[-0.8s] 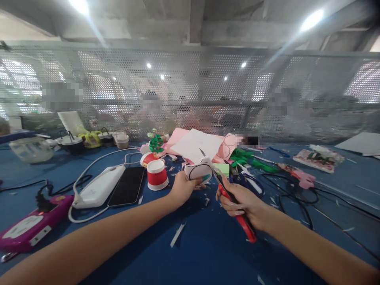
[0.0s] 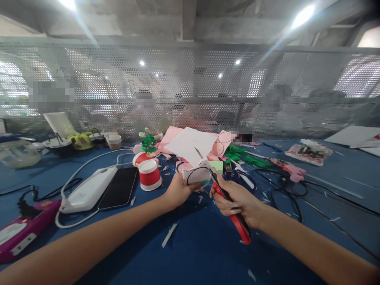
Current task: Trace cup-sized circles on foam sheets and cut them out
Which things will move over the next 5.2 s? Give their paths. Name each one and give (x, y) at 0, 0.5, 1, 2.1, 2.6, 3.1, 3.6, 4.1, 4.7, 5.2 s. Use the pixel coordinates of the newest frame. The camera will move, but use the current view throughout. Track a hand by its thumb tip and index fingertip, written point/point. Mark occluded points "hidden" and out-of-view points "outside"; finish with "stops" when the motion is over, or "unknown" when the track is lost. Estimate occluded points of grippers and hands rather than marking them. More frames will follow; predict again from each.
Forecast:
red and black scissors: (223, 192) (220, 192) (219, 193) (227, 182) (223, 193) (223, 193) (221, 194) (222, 198) stops
left hand: (205, 185)/(204, 181) (200, 179)/(200, 174) (198, 175)/(197, 171) (200, 176)/(197, 168) (202, 177)/(198, 168) (205, 182)/(203, 174) (201, 179)/(199, 170) (203, 182)/(205, 178) (199, 178)/(198, 170) (200, 181)/(200, 174)
right hand: (216, 173)/(213, 194) (214, 171)/(209, 195) (213, 176)/(210, 197) (221, 167)/(219, 184) (214, 174)/(214, 196) (214, 173)/(214, 198) (211, 176)/(212, 199) (211, 178)/(213, 203) (214, 175)/(213, 198) (213, 176)/(215, 200)

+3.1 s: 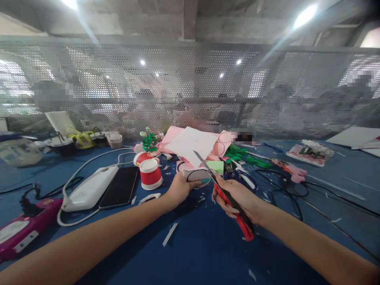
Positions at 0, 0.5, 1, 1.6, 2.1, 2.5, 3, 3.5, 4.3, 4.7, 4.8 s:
white foam piece with traced circle: (198, 175) (194, 173) (198, 178) (194, 173) (195, 174) (197, 176) (195, 175) (197, 174) (194, 171) stops
left hand: (206, 182)/(204, 173) (202, 179)/(200, 170) (204, 182)/(205, 178) (200, 178)/(198, 170) (200, 181)/(201, 174) (201, 182)/(203, 177) (200, 180)/(201, 175) (201, 181)/(200, 175) (201, 174)/(198, 167) stops

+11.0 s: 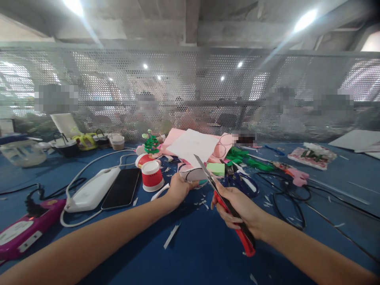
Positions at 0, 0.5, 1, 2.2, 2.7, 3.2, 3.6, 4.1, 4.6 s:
left hand: (205, 183)/(202, 174) (202, 180)/(200, 171) (202, 178)/(200, 172) (197, 180)/(192, 162) (196, 182)/(196, 174) (196, 183)/(198, 177) (197, 183)/(198, 175) (196, 182)/(195, 177) (198, 184)/(201, 179)

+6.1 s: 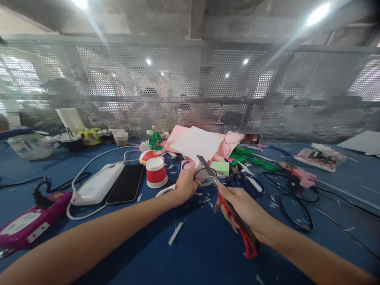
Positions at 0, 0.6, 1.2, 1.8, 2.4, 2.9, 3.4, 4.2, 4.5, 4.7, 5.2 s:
red and black scissors: (227, 204) (231, 197) (231, 197) (232, 197) (231, 200) (232, 198) (232, 188) (226, 192) (226, 193) (225, 193) (226, 196)
white foam piece with traced circle: (204, 174) (204, 170) (204, 172) (206, 174) (204, 173) (207, 176) (207, 166) (201, 169) (201, 170) (201, 170) (198, 169)
left hand: (201, 180)/(200, 170) (199, 171)/(199, 169) (199, 174)/(201, 172) (201, 176)/(204, 175) (199, 174)/(202, 173) (203, 179)/(206, 178) (208, 176)/(205, 168) (203, 175)/(202, 172) (203, 175)/(202, 172) (202, 176)/(201, 172) (203, 174)/(201, 168)
right hand: (217, 182)/(218, 204) (222, 177)/(221, 198) (223, 178)/(221, 198) (224, 177)/(220, 197) (223, 179)/(220, 201) (224, 178)/(221, 199) (229, 168)/(221, 190) (222, 172)/(216, 193) (223, 174)/(215, 193) (223, 175)/(215, 193) (221, 179)/(216, 197)

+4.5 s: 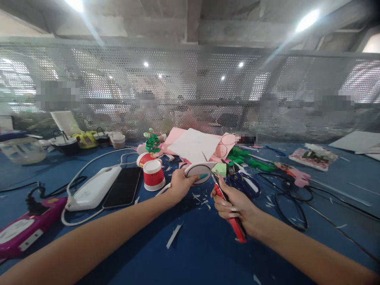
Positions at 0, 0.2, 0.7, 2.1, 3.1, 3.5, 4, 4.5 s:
left hand: (200, 177)/(200, 173) (200, 178)/(199, 173) (201, 175)/(198, 170) (203, 178)/(201, 174) (204, 184)/(206, 181) (202, 180)/(201, 177) (201, 184)/(203, 180) (207, 181)/(205, 176)
right hand: (220, 175)/(213, 195) (220, 176)/(213, 195) (218, 180)/(214, 199) (220, 175)/(216, 195) (220, 176)/(217, 197) (217, 176)/(216, 198) (219, 180)/(218, 202) (220, 173)/(216, 198)

